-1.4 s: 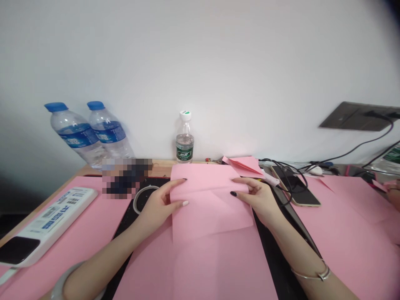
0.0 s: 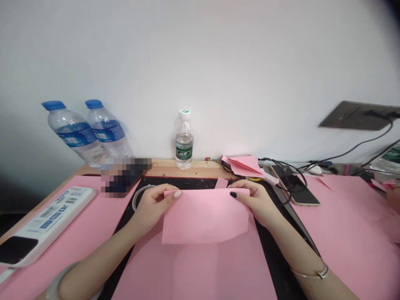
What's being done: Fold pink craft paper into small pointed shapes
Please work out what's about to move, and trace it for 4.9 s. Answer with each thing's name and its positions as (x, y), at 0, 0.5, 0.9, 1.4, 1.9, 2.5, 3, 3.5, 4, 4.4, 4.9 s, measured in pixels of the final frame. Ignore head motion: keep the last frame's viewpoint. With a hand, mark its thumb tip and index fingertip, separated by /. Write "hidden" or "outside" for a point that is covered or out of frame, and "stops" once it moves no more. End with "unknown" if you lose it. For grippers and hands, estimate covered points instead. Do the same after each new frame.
large pink paper sheet: (206, 213) (208, 236) (207, 235) (198, 253) (204, 239) (214, 209) (207, 217) (206, 233) (204, 225) (202, 213) (202, 205)
left hand: (180, 191)/(178, 199) (192, 215)/(195, 208) (192, 216)/(196, 213) (197, 226)/(196, 234) (194, 214)/(193, 218) (178, 188)/(171, 200) (186, 197)/(186, 189) (194, 211)/(200, 211) (188, 205)/(196, 206) (180, 193)/(184, 192) (179, 188)/(180, 186)
right hand: (233, 193)/(232, 188) (226, 200)/(226, 199) (225, 205)/(228, 204) (215, 217)/(216, 216) (222, 198)/(226, 202) (237, 183)/(242, 188) (228, 194)/(237, 198) (214, 211)/(215, 210) (224, 204)/(221, 214) (237, 193)/(233, 199) (229, 191)/(226, 189)

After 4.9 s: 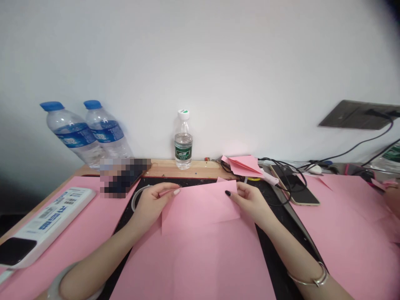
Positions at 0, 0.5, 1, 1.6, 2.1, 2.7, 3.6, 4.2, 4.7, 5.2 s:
large pink paper sheet: (201, 206) (197, 223) (209, 213) (219, 194) (218, 193) (216, 192) (212, 198) (204, 207) (199, 196) (203, 200)
left hand: (178, 189)/(179, 187) (184, 201)/(189, 202) (183, 197)/(186, 200) (173, 187)/(175, 190) (181, 202)/(183, 178) (184, 216)/(186, 181) (189, 223)/(193, 190) (176, 196)/(183, 190) (176, 185)/(175, 180) (176, 186)/(165, 168)
right hand: (228, 192)/(225, 189) (225, 204)/(217, 205) (237, 189)/(235, 194) (249, 178)/(249, 181) (245, 178)/(243, 180) (243, 179)/(241, 182) (236, 184)/(235, 187) (231, 188)/(227, 186) (238, 180)/(229, 184) (234, 187)/(240, 188)

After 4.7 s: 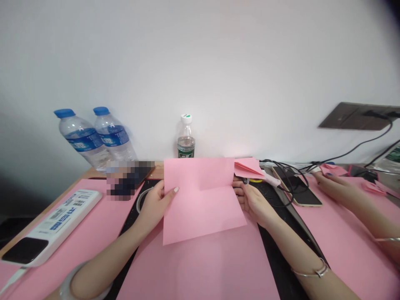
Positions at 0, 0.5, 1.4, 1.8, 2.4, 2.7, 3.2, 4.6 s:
large pink paper sheet: (202, 197) (206, 201) (209, 205) (210, 211) (208, 208) stops
small folded pink origami piece: hidden hidden hidden hidden (270, 213) (263, 205) (252, 193) (206, 214)
left hand: (180, 186)/(179, 182) (180, 187)/(169, 170) (185, 198)/(185, 188) (186, 205)/(185, 201) (189, 209)/(191, 214) (188, 208)/(190, 214) (188, 207)/(193, 210) (206, 215)/(212, 212)
right hand: (240, 181)/(231, 185) (236, 187)/(242, 189) (237, 187)/(235, 183) (245, 181)/(244, 180) (228, 202)/(226, 208) (242, 193)/(244, 193) (249, 188)/(249, 191) (213, 207)/(212, 208)

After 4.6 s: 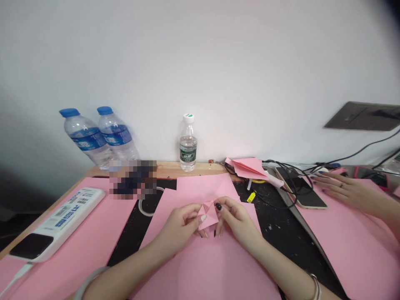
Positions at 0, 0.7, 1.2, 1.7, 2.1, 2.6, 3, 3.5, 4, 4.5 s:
small folded pink origami piece: (208, 215) (209, 214) (211, 211) (209, 211) (210, 213) (211, 218) (211, 220) (211, 223) (212, 226) (214, 221)
left hand: (208, 215)/(214, 213) (206, 211)/(201, 217) (206, 211)/(206, 196) (202, 207)/(208, 208) (203, 207)/(207, 215) (206, 212)/(212, 213) (206, 215)/(213, 215) (205, 213)/(208, 211) (205, 217)/(209, 218) (209, 220)/(212, 209)
right hand: (215, 208)/(213, 208) (210, 218)/(209, 206) (218, 208)/(216, 200) (213, 213)/(209, 206) (219, 206)/(220, 216) (214, 209)/(214, 215) (214, 211)/(211, 214) (216, 213)/(212, 211) (215, 214)/(216, 214) (215, 211)/(216, 213)

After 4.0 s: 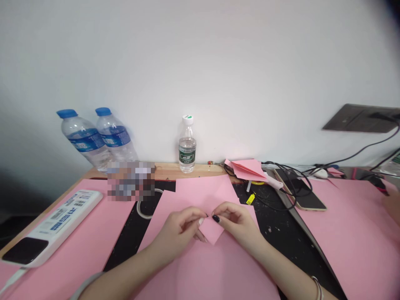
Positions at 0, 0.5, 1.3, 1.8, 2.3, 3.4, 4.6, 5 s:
small folded pink origami piece: (211, 229) (212, 224) (209, 211) (210, 213) (213, 222) (210, 225) (322, 170) (341, 209)
left hand: (204, 219)/(207, 220) (208, 223)/(211, 212) (197, 219)/(201, 206) (204, 221)/(200, 204) (208, 230)/(202, 221) (208, 228)/(199, 224) (199, 215)/(198, 212) (200, 217)/(201, 216)
right hand: (214, 216)/(215, 217) (214, 213)/(215, 216) (224, 206)/(221, 203) (226, 219)/(219, 214) (219, 218)/(217, 221) (217, 211)/(218, 223) (289, 172)/(295, 172) (262, 173)/(257, 168)

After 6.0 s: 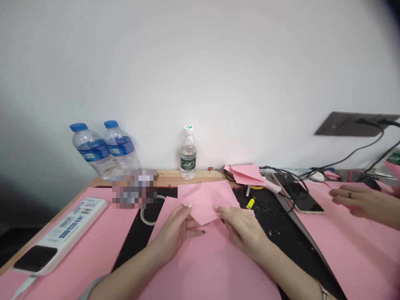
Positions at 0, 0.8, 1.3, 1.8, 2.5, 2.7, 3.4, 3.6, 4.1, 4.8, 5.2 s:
small pink paper square: (204, 207) (214, 216) (216, 226) (215, 236) (214, 231) (216, 233) (219, 232) (218, 224) (211, 214) (211, 225) (213, 227)
left hand: (193, 203)/(201, 204) (198, 212)/(195, 208) (200, 215)/(198, 219) (209, 230)/(206, 239) (207, 222)/(198, 235) (208, 224)/(206, 237) (212, 249)/(214, 219) (210, 238)/(211, 215) (206, 219)/(209, 227) (205, 219)/(205, 230) (195, 216)/(199, 215)
right hand: (229, 223)/(216, 214) (227, 210)/(223, 206) (227, 212)/(228, 207) (217, 221)/(223, 223) (231, 207)/(228, 209) (221, 217)/(222, 222) (225, 211)/(221, 206) (229, 215)/(219, 204) (223, 215)/(219, 208) (221, 217)/(220, 223) (229, 216)/(222, 214)

